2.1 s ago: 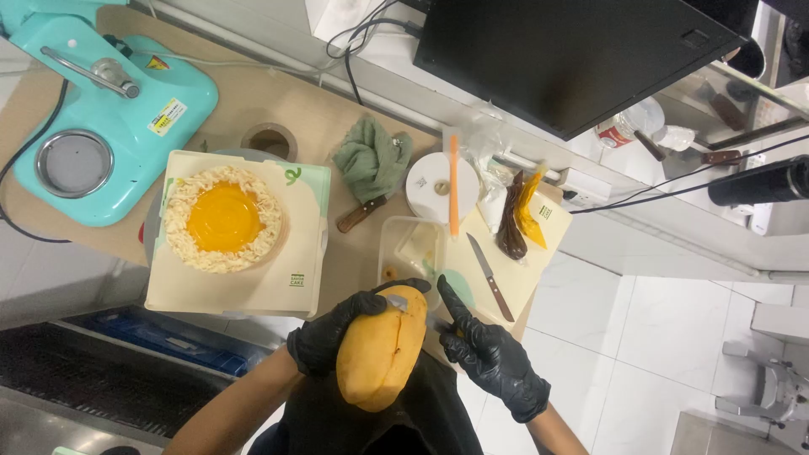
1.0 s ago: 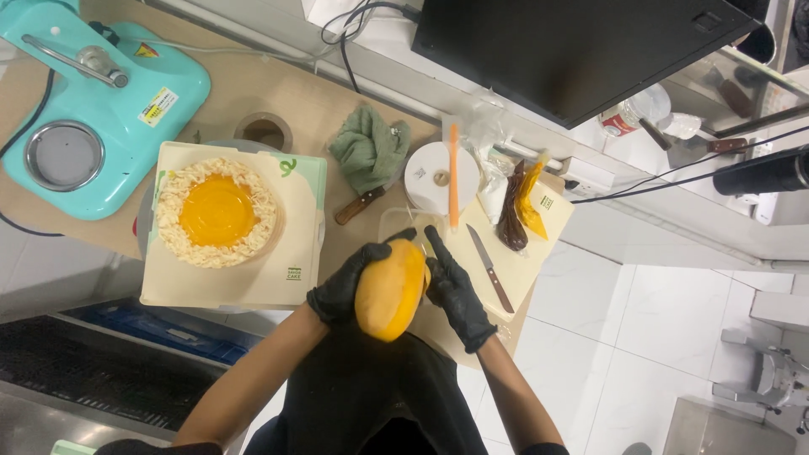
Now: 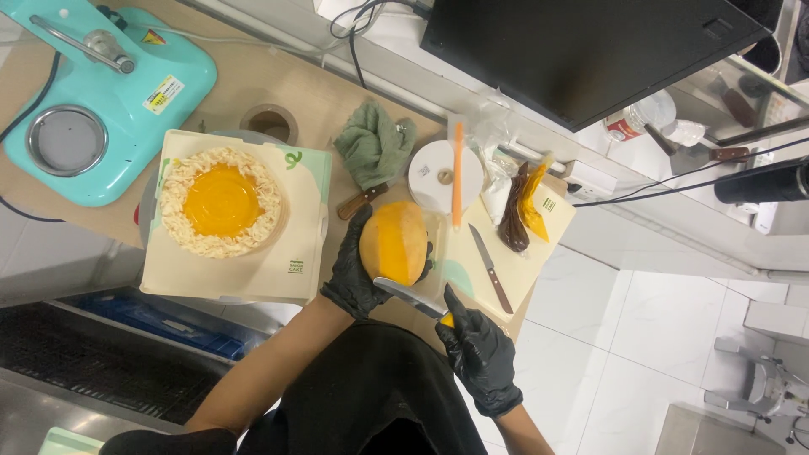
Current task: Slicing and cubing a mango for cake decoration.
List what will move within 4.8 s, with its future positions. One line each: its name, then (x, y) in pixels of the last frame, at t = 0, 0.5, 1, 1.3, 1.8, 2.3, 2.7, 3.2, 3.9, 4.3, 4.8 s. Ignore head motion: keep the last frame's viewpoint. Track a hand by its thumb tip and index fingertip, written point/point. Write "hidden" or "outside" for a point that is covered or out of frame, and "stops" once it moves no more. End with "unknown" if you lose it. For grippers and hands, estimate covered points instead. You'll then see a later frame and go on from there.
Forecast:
mango: (394, 245) (404, 268) (395, 280) (386, 279) (383, 274) (387, 276) (389, 290) (392, 309) (383, 313) (391, 305) (382, 288)
yellow-handled knife: (427, 307) (421, 316) (418, 332) (419, 346) (424, 348) (420, 346) (423, 340) (435, 323) (435, 288) (432, 270) (410, 240)
left hand: (378, 223)/(419, 229) (388, 229)/(430, 240) (376, 240)/(410, 246) (372, 236)/(418, 249) (359, 230)/(408, 241) (362, 235)/(411, 245) (365, 246)/(413, 259) (374, 262)/(416, 261) (370, 272)/(406, 258) (382, 262)/(414, 256) (376, 242)/(400, 252)
right hand: (437, 327)/(448, 289) (438, 340)/(450, 320) (441, 356)/(446, 324) (443, 370)/(448, 338) (442, 373)/(443, 317) (446, 374)/(448, 337) (436, 360)/(444, 316) (451, 344)/(459, 317) (455, 315)/(455, 296) (452, 296)/(439, 274) (424, 272)/(414, 239)

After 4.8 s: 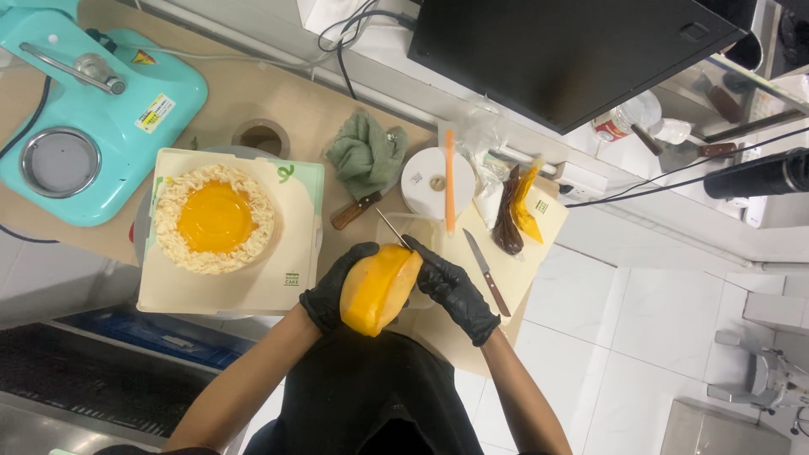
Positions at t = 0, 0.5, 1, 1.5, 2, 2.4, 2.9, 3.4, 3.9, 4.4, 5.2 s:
mango: (378, 291) (379, 276) (388, 249) (395, 259) (403, 281) (402, 292) (388, 305) (401, 317) (358, 291) (363, 295) (384, 281)
yellow-handled knife: (404, 241) (411, 301) (410, 307) (418, 316) (405, 317) (415, 318) (426, 320) (445, 267) (449, 274) (463, 223) (440, 247)
strip of mango peel: hidden hidden hidden hidden hidden hidden hidden (433, 304) (466, 241) (453, 239) hidden
left hand: (370, 245)/(394, 254) (355, 239)/(389, 242) (363, 219)/(410, 223) (373, 229)/(414, 230) (384, 244)/(426, 253) (386, 251)/(428, 261) (384, 269)/(423, 276) (394, 279)/(430, 283) (324, 247)/(382, 251) (334, 248)/(396, 259) (359, 232)/(398, 236)
right hand: (419, 274)/(408, 241) (415, 285)/(400, 303) (423, 330)/(431, 295) (431, 338)/(439, 306) (428, 344)/(432, 309) (436, 345)/(440, 313) (445, 342)/(448, 319) (463, 302)/(468, 289) (454, 286)/(444, 275) (461, 245)/(473, 230) (437, 273)/(448, 252)

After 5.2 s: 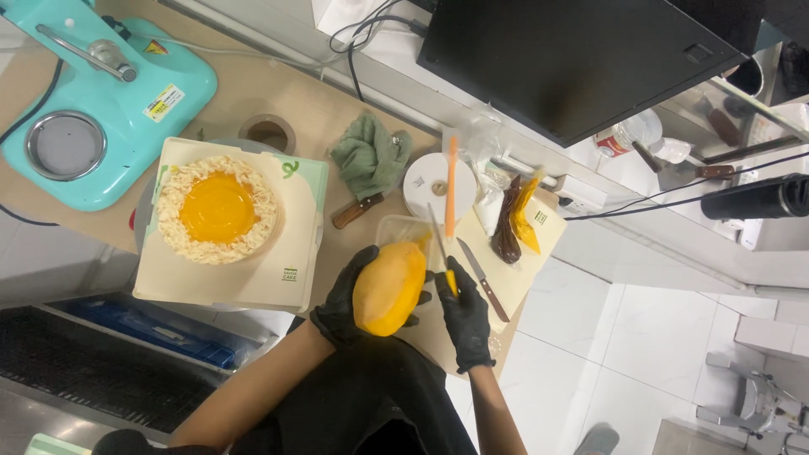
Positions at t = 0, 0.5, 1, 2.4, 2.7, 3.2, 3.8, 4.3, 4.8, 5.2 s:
mango: (388, 288) (391, 269) (398, 280) (395, 329) (386, 330) (380, 315) (382, 315) (381, 317) (372, 301) (383, 274)
yellow-handled knife: (444, 257) (419, 329) (412, 332) (430, 322) (430, 321) (430, 307) (433, 291) (431, 287) (435, 275) (401, 333)
left hand: (365, 238)/(403, 244) (374, 236)/(411, 254) (383, 250)/(409, 243) (380, 296)/(415, 273) (378, 307)/(416, 271) (371, 300)/(411, 257) (389, 325)/(422, 266) (387, 334)/(424, 264) (362, 268)/(398, 266) (373, 239)/(402, 252)
right hand: (440, 282)/(451, 262) (431, 350)/(441, 316) (429, 353)/(433, 313) (439, 344)/(446, 303) (441, 349)/(442, 311) (439, 335)/(439, 299) (450, 319)/(447, 299) (446, 315)/(439, 294) (440, 301)/(449, 267) (425, 354)/(425, 313)

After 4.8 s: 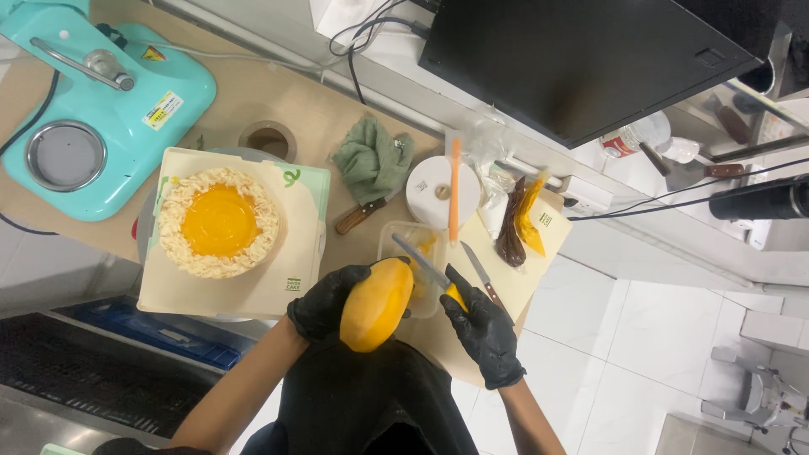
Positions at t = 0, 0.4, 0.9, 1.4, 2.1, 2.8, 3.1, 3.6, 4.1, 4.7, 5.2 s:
mango: (375, 305) (387, 277) (393, 276) (398, 286) (391, 282) (398, 297) (400, 302) (401, 315) (392, 321) (402, 341) (382, 346)
yellow-handled knife: (439, 278) (405, 336) (417, 338) (404, 342) (416, 335) (431, 355) (425, 354) (414, 335) (427, 338) stops
left hand: (366, 272)/(401, 269) (377, 242)/(405, 254) (387, 247)/(398, 232) (393, 262)/(400, 237) (383, 260)/(395, 234) (388, 263)/(416, 263) (394, 270)/(422, 261) (398, 285)/(426, 264) (402, 298)/(431, 271) (398, 325)/(432, 284) (382, 340)/(424, 289)
right hand: (445, 304)/(453, 270) (430, 358)/(429, 317) (443, 360)/(450, 333) (435, 359)/(436, 326) (440, 354)/(443, 316) (452, 380)/(452, 335) (447, 380)/(449, 334) (440, 360)/(445, 334) (444, 360)/(452, 335) stops

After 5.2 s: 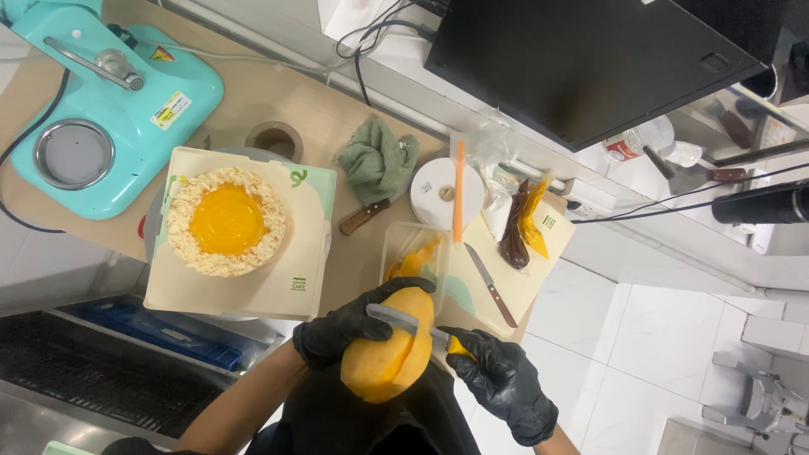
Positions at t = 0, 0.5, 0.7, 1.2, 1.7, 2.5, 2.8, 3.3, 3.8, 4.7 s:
mango: (387, 345) (392, 299) (357, 297) (367, 298) (365, 292) (394, 280) (387, 280) (401, 283) (398, 291) (398, 322)
yellow-handled knife: (434, 335) (458, 271) (491, 311) (410, 331) (451, 301) (418, 336) (422, 341) (408, 336) (417, 342) (425, 346)
strip of mango peel: (416, 358) (413, 332) (413, 332) (418, 324) (423, 317) hidden hidden hidden hidden hidden
left hand: (387, 339)/(428, 288) (377, 290)/(415, 267) (348, 260)/(385, 252) (346, 261)/(395, 264) (348, 257)/(385, 263) (382, 252)/(408, 258) (376, 249)/(407, 260) (387, 256)/(418, 259) (385, 264)/(410, 256) (392, 296)/(415, 269)
right hand: (454, 361)/(455, 332) (468, 289)/(451, 280) (479, 315)/(476, 318) (410, 326)/(407, 309) (431, 312)/(429, 299) (430, 348)/(437, 318) (435, 360)/(441, 325) (427, 355)/(433, 320) (429, 357)/(444, 330) (440, 364)/(449, 340)

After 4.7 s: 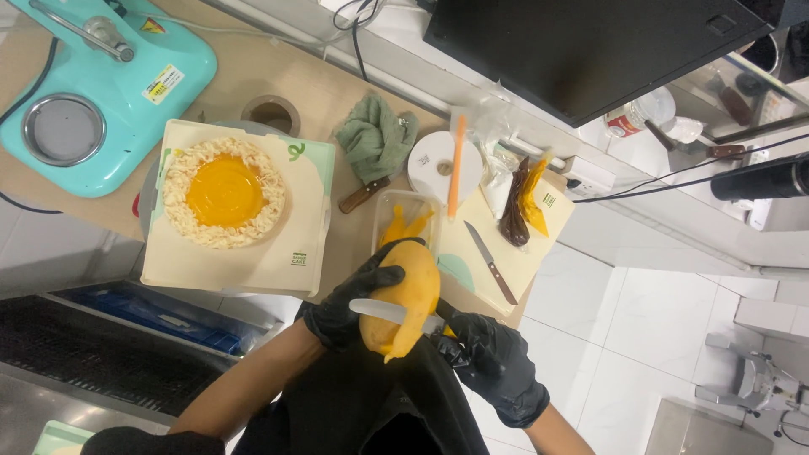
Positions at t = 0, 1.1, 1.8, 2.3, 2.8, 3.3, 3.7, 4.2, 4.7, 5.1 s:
mango: (399, 298) (399, 324) (377, 331) (370, 335) (374, 286) (359, 271) (408, 277) (393, 255) (401, 255) (406, 264)
yellow-handled knife: (427, 322) (439, 302) (422, 295) (403, 286) (413, 292) (438, 283) (441, 255) (426, 336) (431, 324) (426, 323)
left hand: (393, 271)/(416, 245) (402, 310)/(435, 273) (384, 319)/(428, 286) (384, 308)/(419, 287) (372, 251)/(405, 252) (334, 229)/(381, 211) (380, 235)/(416, 223) (379, 211)/(414, 215) (389, 206)/(427, 220) (394, 214)/(429, 224)
right hand: (442, 340)/(451, 316) (458, 323)/(454, 292) (442, 310)/(431, 296) (420, 302)/(412, 257) (418, 270)/(398, 270) (421, 304)/(407, 298) (429, 294)/(427, 268) (438, 344)/(436, 308) (443, 346)/(446, 308) (440, 342)/(444, 313)

